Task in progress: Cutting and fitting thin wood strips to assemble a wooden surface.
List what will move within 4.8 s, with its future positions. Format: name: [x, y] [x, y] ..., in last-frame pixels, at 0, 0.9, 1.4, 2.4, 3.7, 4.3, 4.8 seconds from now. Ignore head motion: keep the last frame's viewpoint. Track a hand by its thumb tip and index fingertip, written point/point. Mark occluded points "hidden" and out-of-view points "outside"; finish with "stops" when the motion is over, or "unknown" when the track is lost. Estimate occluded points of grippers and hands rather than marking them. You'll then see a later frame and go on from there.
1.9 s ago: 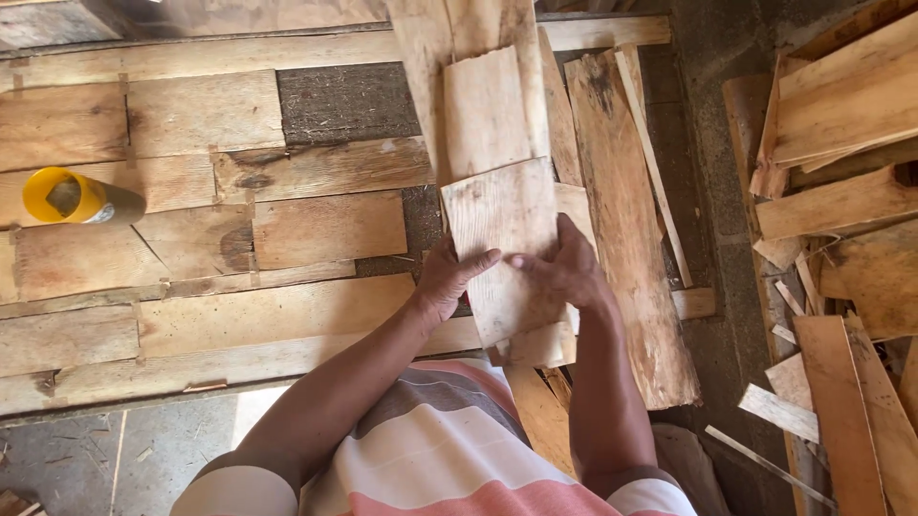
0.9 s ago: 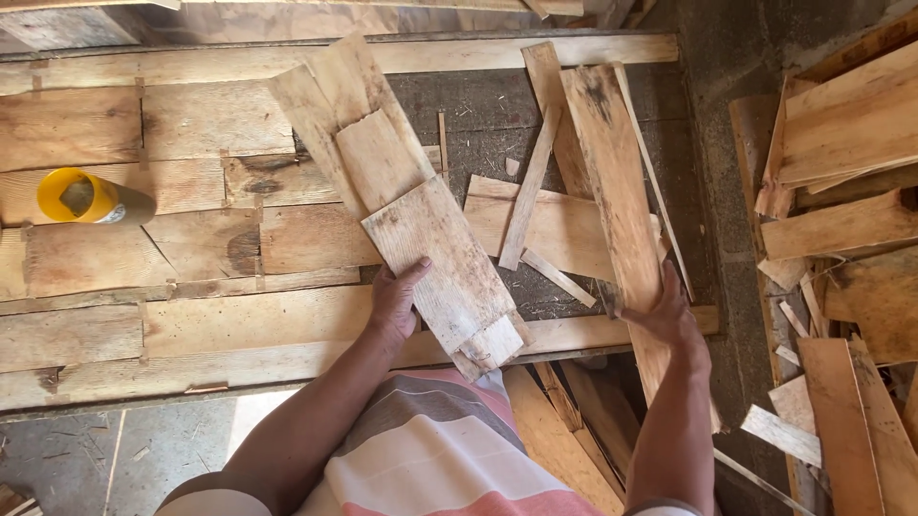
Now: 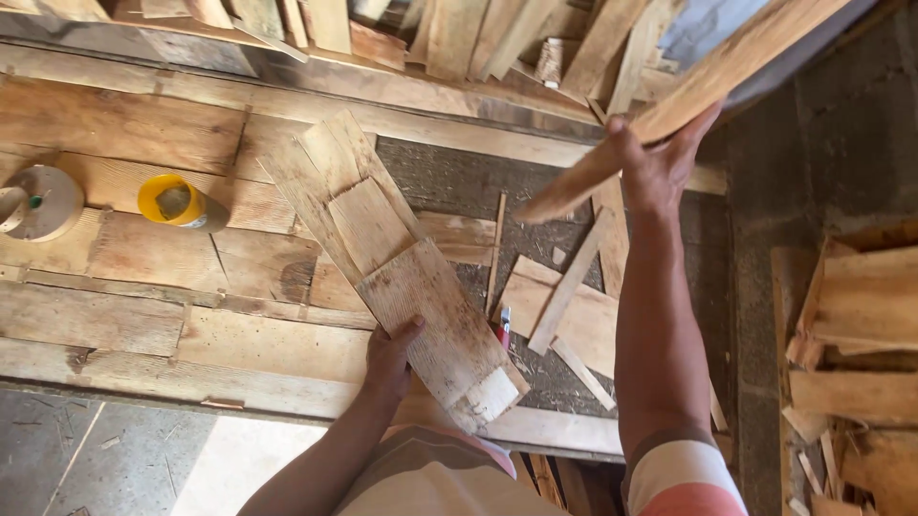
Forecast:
stack of wood veneer sheets: [394, 265] [395, 257] [395, 254] [393, 240] outside outside outside
long wide dark-stained plank: [703, 89] outside outside [585, 32] hidden hidden hidden
left hand: [420, 322]/[411, 307] [416, 303]/[409, 296] [414, 298]/[406, 290] [415, 294]/[406, 283] [554, 411]/[548, 369] [503, 399]/[505, 380] [488, 399]/[491, 379]
right hand: [609, 130]/[716, 86] outside outside [464, 293]/[459, 260] outside outside outside

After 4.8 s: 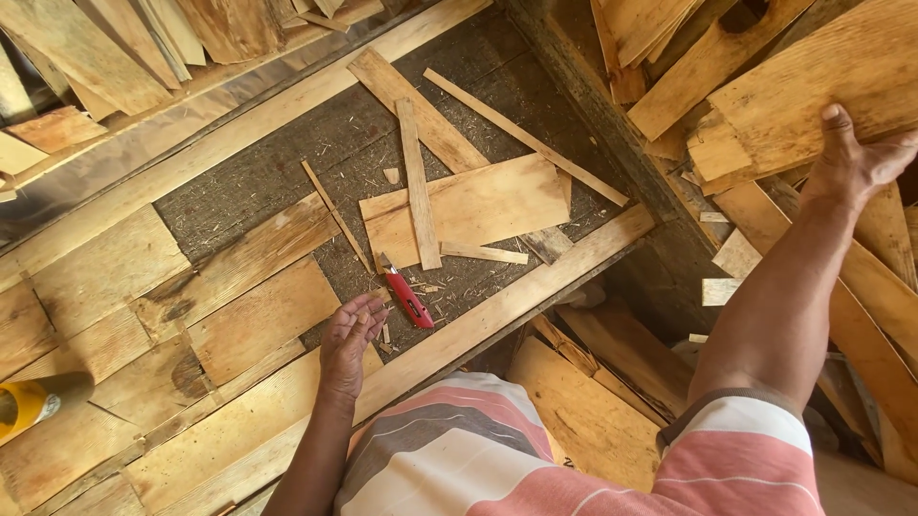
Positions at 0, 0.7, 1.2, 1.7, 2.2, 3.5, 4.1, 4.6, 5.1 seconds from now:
stack of wood veneer sheets: [825, 86] [798, 100] [714, 164] stops
long narrow wood strip: [525, 136] [525, 136] [525, 136] [525, 136] [525, 136] [559, 138] [440, 173] [414, 176] [292, 263]
left hand: [364, 313]/[369, 295] [369, 313]/[373, 295] [373, 312]/[376, 302] [359, 320]/[356, 317] [394, 309]/[385, 304] [396, 316]/[389, 310] [405, 302]/[399, 300] [399, 293]/[397, 291] [347, 287]/[349, 283]
right hand: [822, 118]/outside [777, 144]/outside [699, 148]/[789, 126] [470, 250]/[473, 228] [423, 237]/[447, 204] [602, 185]/[618, 149] [477, 231]/[488, 226] [442, 249]/[457, 217] [379, 276]/[380, 269]

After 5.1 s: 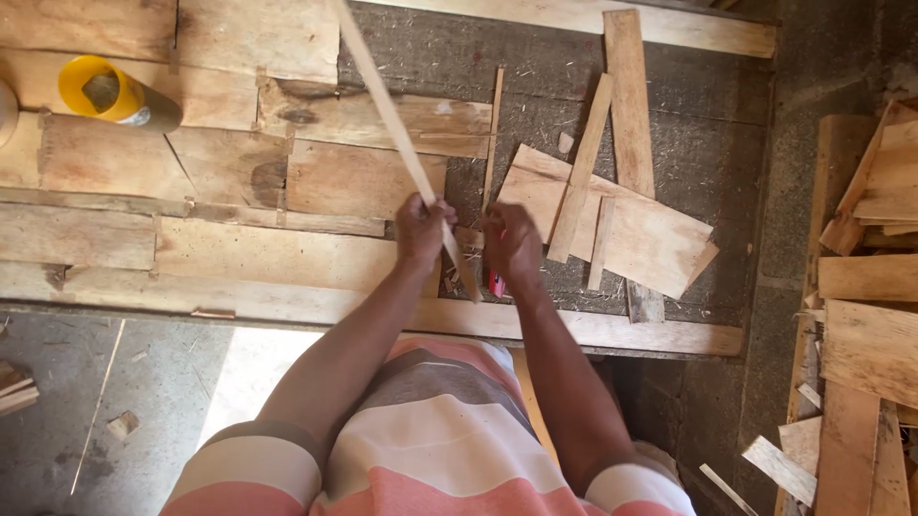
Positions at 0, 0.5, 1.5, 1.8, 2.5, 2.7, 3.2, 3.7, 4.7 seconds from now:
long narrow wood strip: [402, 140] [367, 166] stops
very thin wood stick: [492, 139] [511, 129] [496, 75] [493, 98] [385, 228] [372, 260] [386, 294] [400, 295] [362, 321]
left hand: [440, 201]/[443, 199] [382, 196]/[373, 191] [494, 247]/[497, 240] [497, 241]/[502, 234] [424, 238]/[420, 230] [399, 259]/[391, 253] [408, 291]/[405, 282] [413, 283]/[418, 280] [375, 308]/[378, 301]
right hand: [483, 216]/[486, 210] [500, 190]/[515, 179] [524, 135]/[526, 114] [533, 130]/[535, 136] [460, 273]/[458, 237] [465, 285]/[466, 249] [486, 269]/[476, 266] [423, 297]/[420, 286] [406, 295]/[407, 291]

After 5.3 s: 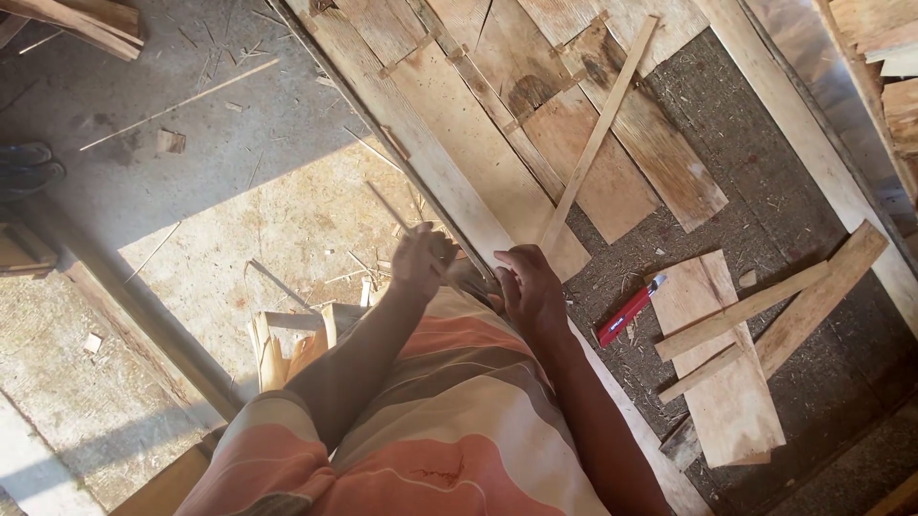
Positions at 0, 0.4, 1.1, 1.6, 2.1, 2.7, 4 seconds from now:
short narrow wood strip: [700, 373] [700, 373] [700, 373] [699, 410] [715, 386] [679, 335] [639, 158]
medium-length wood slat: [743, 310] [743, 310] [743, 310] [743, 310] [731, 353] [724, 285] hidden
very thin wood stick: [402, 222] [345, 217] hidden hidden hidden hidden hidden
wide rectangular veneer sheet: [716, 358] [716, 358] [716, 358] [716, 358] [716, 358] [701, 410] [646, 229]
long medium-width wood plank: [776, 341] [776, 341] [776, 341] [776, 341] [776, 341] [776, 341] [768, 410]
left hand: [426, 235]/[431, 236] [356, 207]/[359, 210] [420, 188]/[386, 174] [648, 302]/[640, 299] [686, 384]/[685, 372] [687, 359]/[682, 354] [596, 230]/[602, 223]
right hand: [503, 268]/[499, 255] [559, 319]/[557, 308] [635, 391]/[641, 384] [695, 435]/[718, 447] [712, 421]/[720, 418] [725, 437]/[776, 441] [720, 450]/[732, 451]

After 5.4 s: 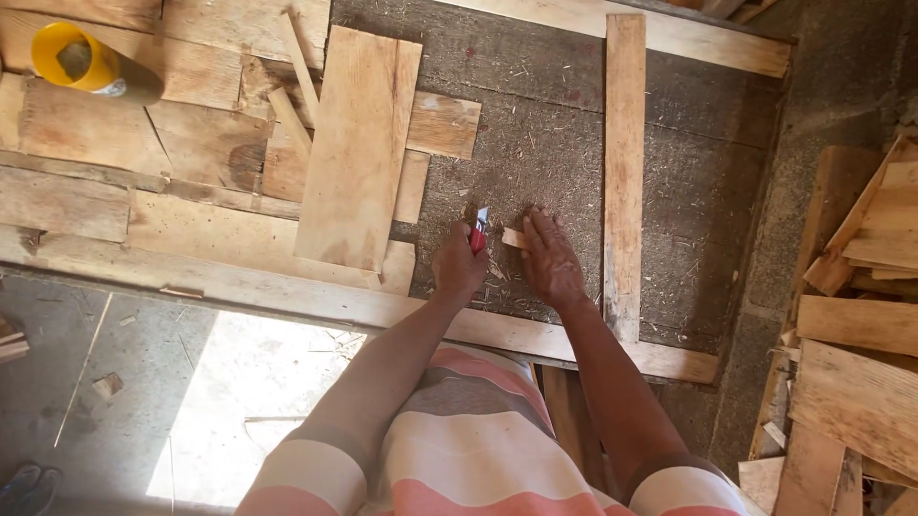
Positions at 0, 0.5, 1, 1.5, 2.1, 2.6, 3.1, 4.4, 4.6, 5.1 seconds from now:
red utility knife: [478, 238] [371, 256] [351, 282] [321, 293] [354, 294] [428, 275] [461, 255] [487, 221] stops
small rectangular wood offcut: [516, 239] [546, 249] [546, 249] [546, 249] [550, 274] [523, 250] [497, 227] [551, 221] [552, 228] [497, 235]
left hand: [483, 250]/[467, 234] [381, 246]/[359, 238] [356, 270]/[336, 268] [325, 281]/[305, 281] [358, 282]/[338, 280] [436, 263]/[415, 250] [473, 251]/[453, 237] [478, 270]/[458, 252] [474, 274]/[455, 259] [480, 250]/[503, 256]
right hand: [527, 250]/[528, 216] [468, 221]/[459, 189] [446, 285]/[442, 270] [448, 301]/[449, 295] [469, 296]/[488, 236] [519, 247]/[534, 222] [498, 239]/[496, 218] [547, 231]/[566, 215] [556, 239]/[571, 222] [491, 253]/[503, 257]

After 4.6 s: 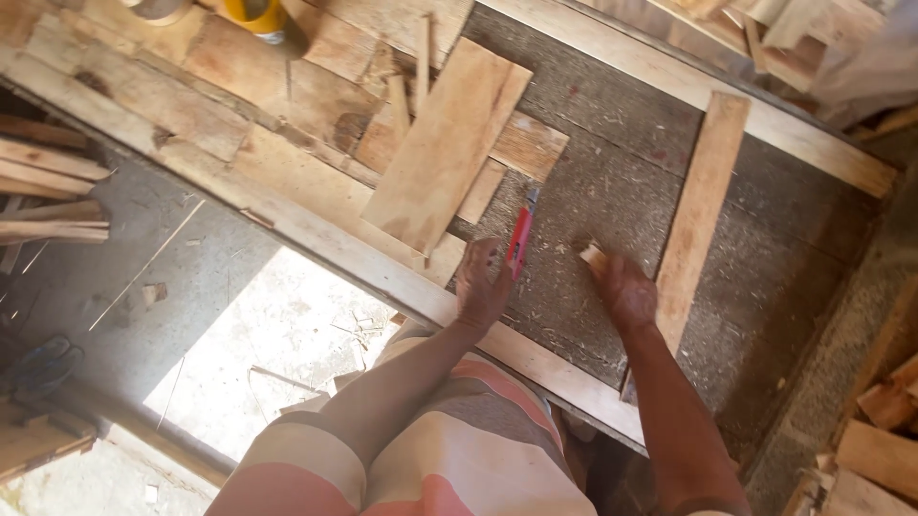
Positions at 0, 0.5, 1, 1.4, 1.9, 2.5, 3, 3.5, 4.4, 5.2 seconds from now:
long medium-width wood plank: [687, 244] [687, 244] [687, 244] [687, 244] [687, 244] [718, 238] [709, 234] [697, 254] [695, 248] [758, 322]
small rectangular wood offcut: [592, 257] [540, 235] [400, 224] [283, 307] hidden hidden hidden hidden hidden hidden
left hand: [507, 259]/[495, 238] [521, 238]/[539, 258] [427, 228]/[443, 212] [299, 297]/[304, 294] [250, 216]/[278, 244] [285, 186]/[251, 192] [461, 194]/[416, 158] [544, 250]/[543, 226] [570, 299]/[573, 279] [579, 323]/[586, 302]
right hand: [593, 267]/[612, 256] [529, 247]/[539, 256] [406, 231]/[401, 206] [468, 280]/[461, 274] [504, 318]/[508, 309] [657, 350]/[700, 354] [666, 351]/[680, 359] [644, 386]/[659, 392] [643, 391]/[643, 387] [680, 451]/[683, 448]

